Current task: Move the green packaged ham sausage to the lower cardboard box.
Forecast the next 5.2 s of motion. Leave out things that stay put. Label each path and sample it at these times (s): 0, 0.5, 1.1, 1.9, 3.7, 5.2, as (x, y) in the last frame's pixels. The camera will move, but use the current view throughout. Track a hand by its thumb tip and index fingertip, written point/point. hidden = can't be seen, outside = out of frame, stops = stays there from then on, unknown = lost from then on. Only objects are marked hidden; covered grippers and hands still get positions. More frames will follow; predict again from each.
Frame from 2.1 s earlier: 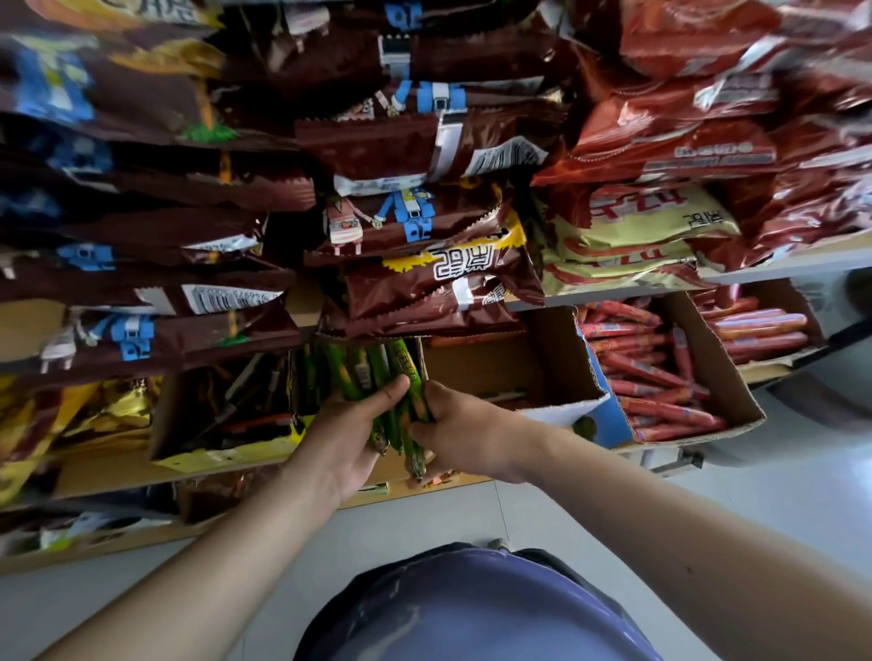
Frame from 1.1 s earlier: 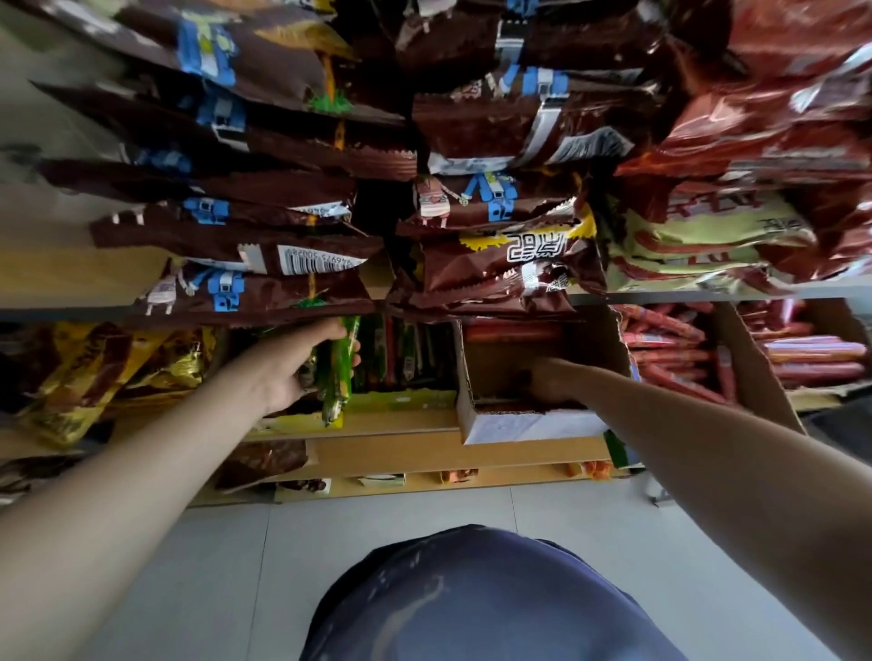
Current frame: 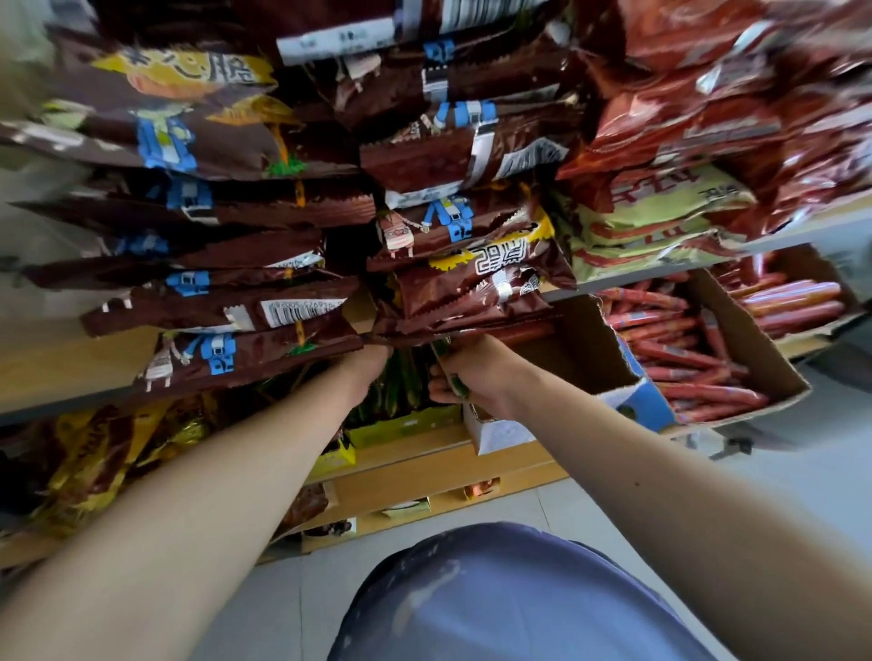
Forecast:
bunch of green sausages: (395, 382) (369, 389) (369, 389) (369, 389) hidden hidden
single green sausage: (450, 371) (409, 362) (399, 369) (399, 369) hidden hidden
yellow-green cardboard box of green sausages: (402, 391) (402, 391) (393, 389) (395, 408) (396, 424) (396, 424)
left hand: (392, 338)/(386, 337) (339, 380)/(337, 389) (338, 445)/(328, 433) (293, 476)/(301, 450) (376, 397)/(382, 371) (389, 483)/(394, 458)
right hand: (448, 367)/(428, 359) (422, 363)/(414, 356) (394, 439)/(387, 417) (409, 498)/(402, 492) (393, 462)/(392, 471) (451, 411)/(445, 422)

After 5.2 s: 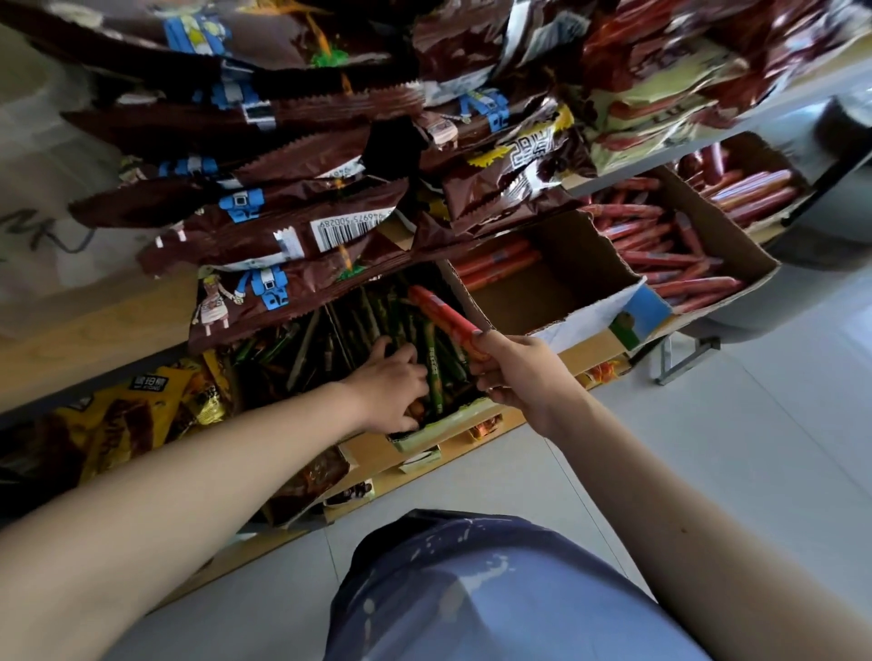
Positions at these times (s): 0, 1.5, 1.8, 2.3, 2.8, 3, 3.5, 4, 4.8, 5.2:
thick red sausage: (450, 320) (471, 358) (465, 348) (471, 357) (459, 363) (476, 343) (517, 369) (502, 366) (551, 284) (535, 290)
thick red sausage: hidden hidden hidden (419, 320) (433, 357) (433, 357) (460, 378) (450, 373) hidden hidden
left hand: (420, 421)/(418, 400) (426, 378)/(423, 366) (421, 333)/(425, 335) (432, 336)/(434, 303) (435, 275)/(454, 273) (430, 264)/(459, 279) (476, 271)/(498, 304) (475, 275)/(506, 292) (512, 246)/(529, 254) (378, 298)/(388, 303)
right hand: (476, 335)/(470, 348) (495, 387)/(503, 377) (483, 358)/(493, 347) (489, 323)/(483, 314) (462, 330)/(466, 329) (495, 287)/(494, 299) (535, 266)/(515, 287) (518, 263)/(504, 285) (592, 199)/(587, 211) (529, 236)/(536, 230)

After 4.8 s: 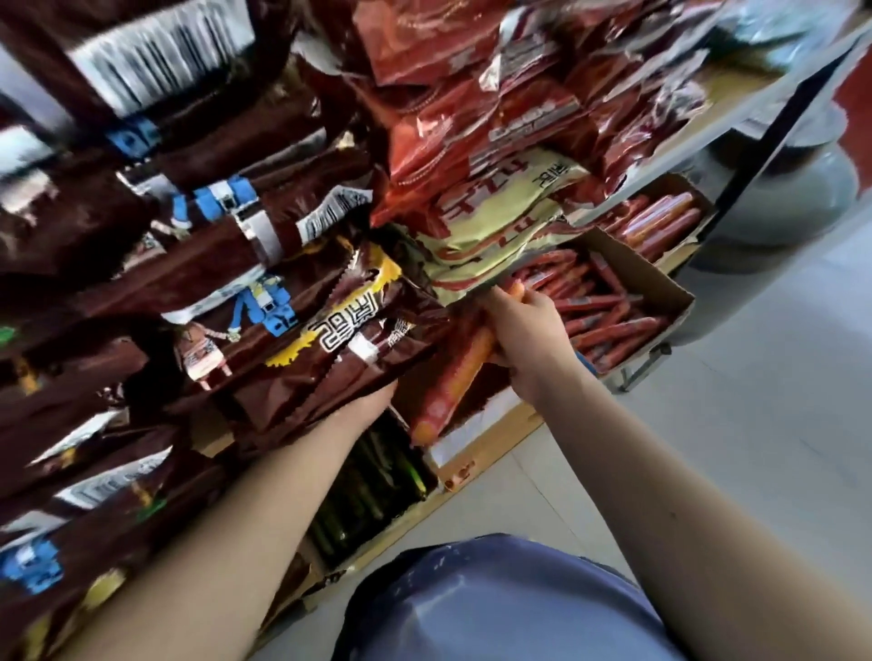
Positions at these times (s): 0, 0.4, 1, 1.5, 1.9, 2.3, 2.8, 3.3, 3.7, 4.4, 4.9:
yellow-green cardboard box of green sausages: (365, 488) (365, 488) (365, 488) (365, 488) (365, 488) (365, 488) (365, 488) (365, 488) (365, 488) (339, 469) (347, 487)
thick red sausage: (463, 365) (453, 366) (440, 367) stops
slim red sausage: hidden hidden hidden hidden hidden (346, 480) (338, 476) (363, 495) (419, 489) (459, 534) (470, 554)
left hand: (409, 341)/(432, 341) (277, 420)/(288, 425) (353, 463)/(353, 458) (384, 503)/(397, 426) (375, 511)/(358, 421) (318, 477)/(329, 418) (305, 461)/(281, 470) (365, 525)/(371, 473) (408, 523)/(418, 506) (377, 553)/(377, 553) (407, 576)/(400, 587)
right hand: (476, 287)/(475, 297) (430, 320)/(435, 313) (433, 320)/(443, 327) (427, 361)/(421, 377) (401, 453)/(384, 465) (354, 509)/(359, 518) (352, 519)/(361, 527) (352, 481)/(348, 483) (388, 478)/(392, 485) (449, 500)/(464, 519) (457, 526)/(439, 521)

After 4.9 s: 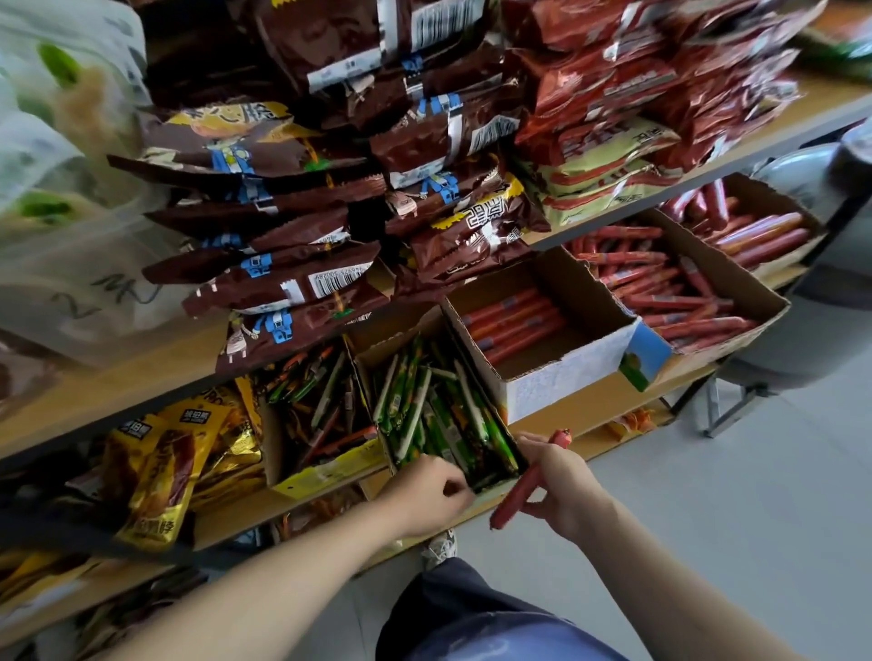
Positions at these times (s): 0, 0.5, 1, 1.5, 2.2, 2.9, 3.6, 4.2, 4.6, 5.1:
slim red sausage: (530, 480) (538, 475) (542, 475) (539, 473) (543, 469) (519, 472) (576, 471) (526, 472) (495, 466) (468, 469)
bunch of yellow-black sausages: hidden hidden hidden (449, 421) (449, 421) (481, 435) (547, 451) (494, 460) (462, 464) (408, 454)
single yellow-black sausage: hidden hidden hidden hidden hidden hidden hidden (437, 412) (448, 434) (397, 431)
left hand: (471, 488)/(462, 500) (481, 464)/(488, 456) (477, 460)/(475, 467) (420, 416)/(416, 422) (439, 400)/(432, 392) (455, 436)/(460, 421) (485, 456)/(476, 428) (410, 430)/(424, 407) (447, 456)/(458, 457) (401, 471)/(409, 461)
right hand: (522, 453)/(507, 448) (538, 428)/(517, 442) (540, 419)/(523, 454) (540, 418)/(520, 451) (542, 406)/(544, 439) (501, 403)/(482, 415) (567, 409)/(560, 419) (506, 414)/(496, 423) (466, 409)/(453, 427) (424, 420)/(423, 434)

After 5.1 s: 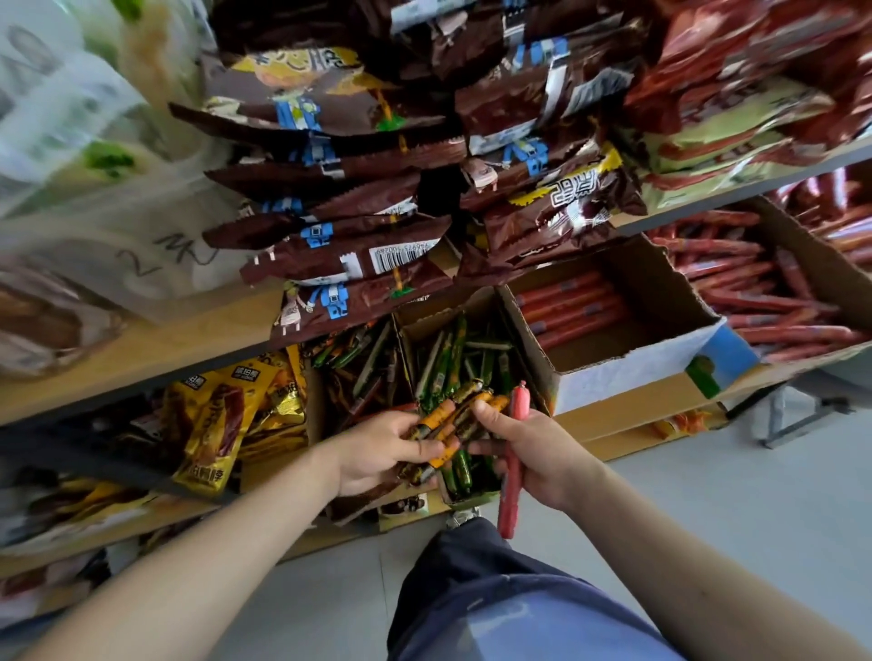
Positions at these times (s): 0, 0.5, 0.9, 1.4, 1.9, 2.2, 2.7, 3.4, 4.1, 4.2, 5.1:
slim red sausage: (514, 461) (565, 444) (587, 445) (593, 455) (601, 462) (595, 465) (606, 466) (610, 476) (562, 444) (578, 439) (581, 453)
slim red sausage: hidden hidden hidden hidden hidden (538, 435) (538, 435) (535, 412) (554, 409) (572, 419) (569, 433)
bunch of yellow-black sausages: (454, 439) (374, 393) (377, 375) (373, 381) (373, 381) hidden hidden hidden hidden hidden hidden
single yellow-black sausage: (443, 412) (366, 380) (370, 362) hidden hidden hidden hidden hidden hidden hidden hidden
left hand: (443, 452)/(452, 444) (358, 412)/(349, 370) (345, 389)/(352, 350) (526, 437)/(552, 421) (508, 444)/(550, 431) (524, 432)/(515, 428) (528, 446)/(532, 418) (548, 405)/(540, 395) (492, 393)/(509, 397) (480, 390)/(483, 385) (492, 416)/(468, 389)
right hand: (473, 405)/(468, 417) (536, 384)/(528, 393) (564, 396)/(553, 407) (564, 416)/(565, 422) (582, 421)/(585, 420) (576, 422)/(578, 420) (584, 424)/(584, 426) (589, 433)/(595, 432) (576, 390)/(556, 390) (585, 389)/(572, 390) (575, 400)/(568, 402)

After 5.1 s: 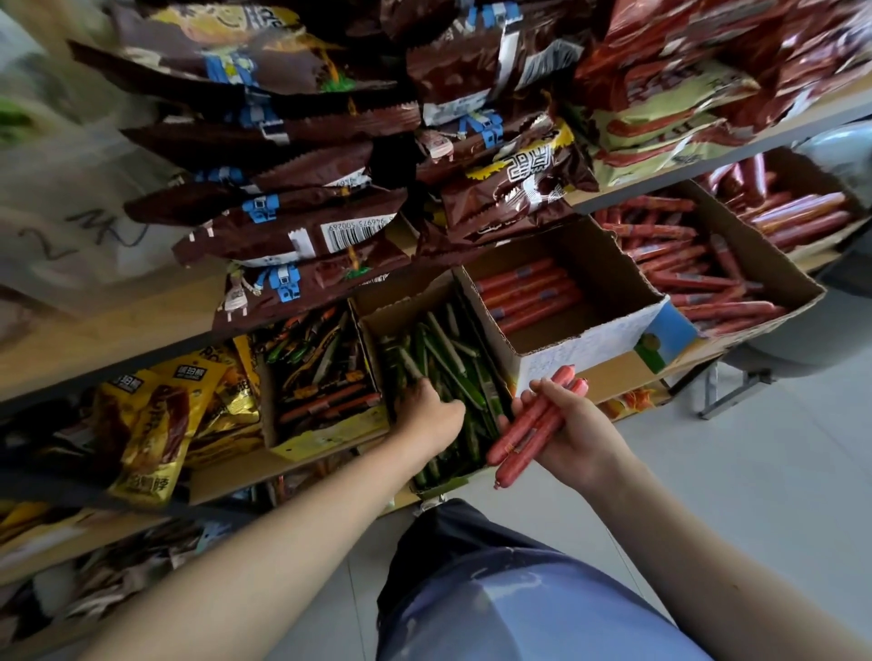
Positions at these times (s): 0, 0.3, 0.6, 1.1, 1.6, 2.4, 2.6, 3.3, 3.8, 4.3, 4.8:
slim red sausage: (541, 433) (538, 432) (536, 437) (546, 440) (538, 440) (540, 427) (541, 428) (522, 451) (636, 371) (710, 295) (714, 279)
slim red sausage: (529, 416) (526, 416) (526, 421) (535, 422) (528, 421) (531, 409) (532, 410) (501, 444) (621, 350) (702, 283) (701, 292)
slim red-orange sausage: hidden hidden hidden hidden hidden hidden hidden (496, 415) (620, 329) (701, 267) (701, 268)
left hand: (454, 404)/(429, 380) (441, 400)/(438, 375) (418, 426)/(428, 432) (420, 449)/(452, 462) (405, 458)/(444, 472) (409, 463)/(410, 478) (423, 435)/(429, 446) (495, 327)/(504, 325) (494, 332)/(507, 330) (522, 323)/(527, 318) (536, 330)/(535, 327)
right hand: (533, 383)/(527, 386) (532, 384)/(525, 386) (526, 392)/(519, 391) (537, 394)/(528, 393) (527, 393)/(517, 390) (531, 382)/(525, 379) (532, 380)/(527, 378) (503, 390)/(474, 403) (631, 316)/(618, 307) (721, 258)/(705, 270) (734, 248)/(726, 245)

